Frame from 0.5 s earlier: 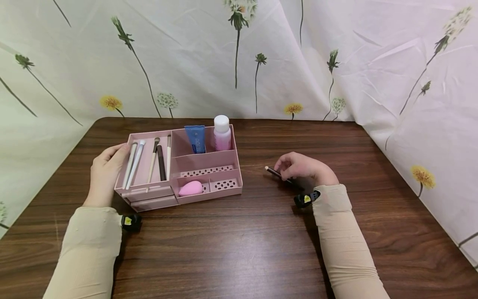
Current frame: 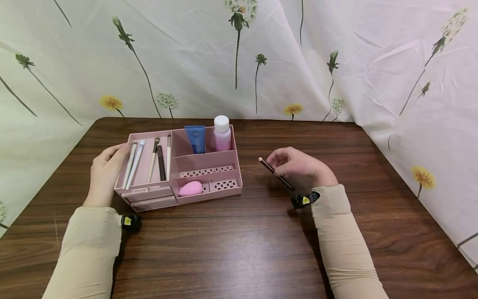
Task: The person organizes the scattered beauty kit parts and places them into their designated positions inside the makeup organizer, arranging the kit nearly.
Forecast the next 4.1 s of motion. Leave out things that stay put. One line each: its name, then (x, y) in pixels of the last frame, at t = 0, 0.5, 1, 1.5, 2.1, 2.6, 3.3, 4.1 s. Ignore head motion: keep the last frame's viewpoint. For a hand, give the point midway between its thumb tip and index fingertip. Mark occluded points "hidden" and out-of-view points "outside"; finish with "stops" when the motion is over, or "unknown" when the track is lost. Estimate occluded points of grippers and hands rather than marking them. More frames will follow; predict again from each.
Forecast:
dark brown makeup brush: (277, 174) (268, 166) (262, 157) (256, 152) (247, 156) (222, 161) (177, 146) (145, 150)
right hand: (262, 169) (254, 158) (250, 148) (246, 140) (236, 144) (211, 148) (166, 133) (134, 139)

